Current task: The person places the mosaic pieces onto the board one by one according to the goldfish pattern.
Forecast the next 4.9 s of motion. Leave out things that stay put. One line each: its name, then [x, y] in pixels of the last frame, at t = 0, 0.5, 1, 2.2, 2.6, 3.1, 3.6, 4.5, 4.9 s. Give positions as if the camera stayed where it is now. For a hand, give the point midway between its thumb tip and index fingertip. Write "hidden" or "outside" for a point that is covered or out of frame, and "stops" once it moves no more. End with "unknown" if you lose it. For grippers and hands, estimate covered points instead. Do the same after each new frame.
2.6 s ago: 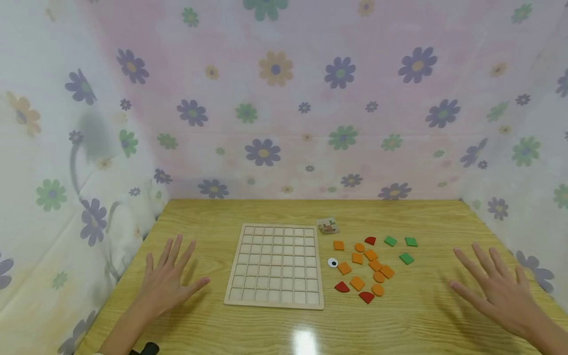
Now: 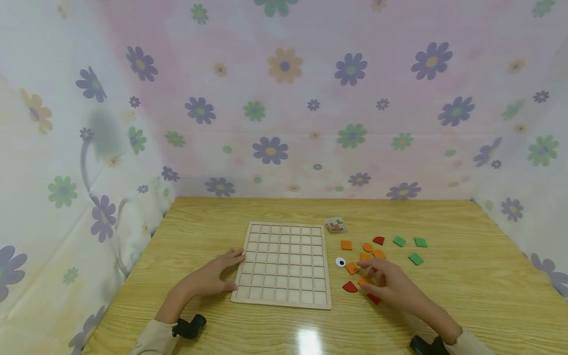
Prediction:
rounded orange mosaic piece: [367, 248] [367, 248] [367, 247] [355, 244] [334, 241] [299, 240] [271, 242] [251, 249] [251, 248]
right hand: [365, 276] [375, 262] [373, 248] [359, 245] [336, 244] [303, 243] [273, 245] [254, 249] [257, 249]

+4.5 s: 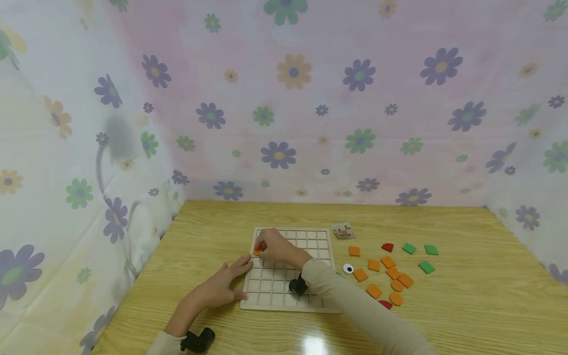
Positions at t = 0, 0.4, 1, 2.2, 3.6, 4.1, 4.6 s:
right hand: [261, 253] [264, 253] [290, 256] [374, 269] [400, 291] [396, 291] [394, 291]

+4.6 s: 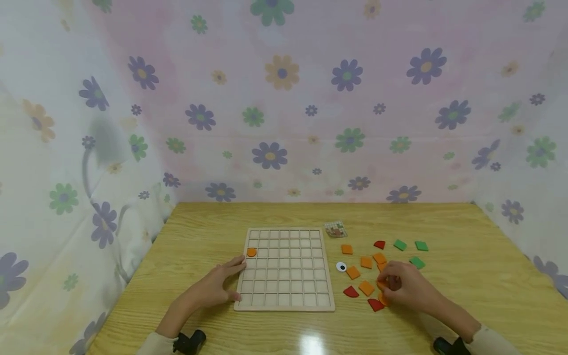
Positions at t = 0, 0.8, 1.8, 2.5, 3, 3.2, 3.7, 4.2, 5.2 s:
rounded orange mosaic piece: [382, 284] [344, 277] [297, 278] [265, 274] [251, 275] stops
right hand: [385, 287] [347, 279] [299, 281] [268, 277] [254, 278] [253, 278] [251, 276] [262, 279] [309, 276]

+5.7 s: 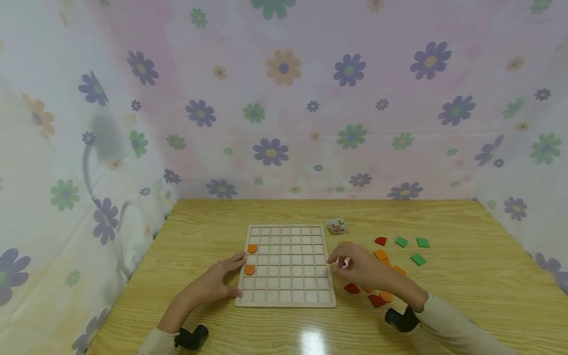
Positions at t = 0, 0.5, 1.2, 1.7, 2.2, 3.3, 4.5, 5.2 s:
rounded orange mosaic piece: [386, 296] [386, 296] [386, 296] [387, 295] [386, 296] [358, 288] [315, 285] [290, 285]
right hand: [335, 269] [362, 269] [389, 290] [388, 300] [387, 301] [362, 291] [317, 289] [291, 289]

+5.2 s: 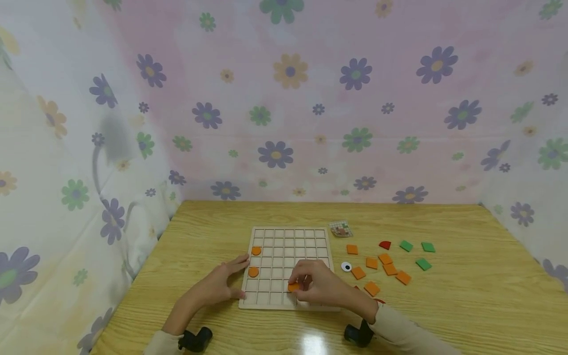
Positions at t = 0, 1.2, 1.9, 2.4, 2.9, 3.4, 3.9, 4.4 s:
rounded orange mosaic piece: [294, 288] [266, 284] stops
right hand: [295, 291] [269, 287] [273, 287] [300, 281] [333, 272] [368, 260] [386, 249] [390, 246]

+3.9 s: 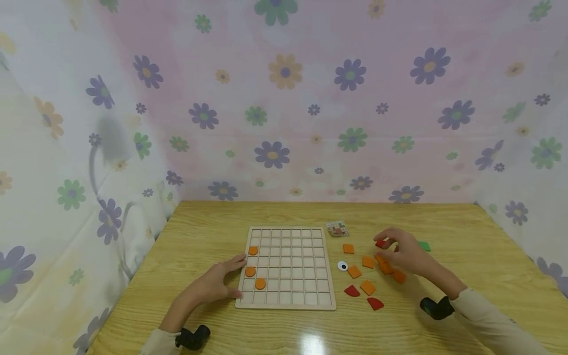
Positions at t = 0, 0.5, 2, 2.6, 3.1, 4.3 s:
red quarter-circle mosaic piece: [381, 244] [381, 244] [355, 242] [328, 242] [304, 244] [274, 251]
right hand: [381, 248] [386, 246] [361, 245] [333, 245] [309, 247] [278, 253]

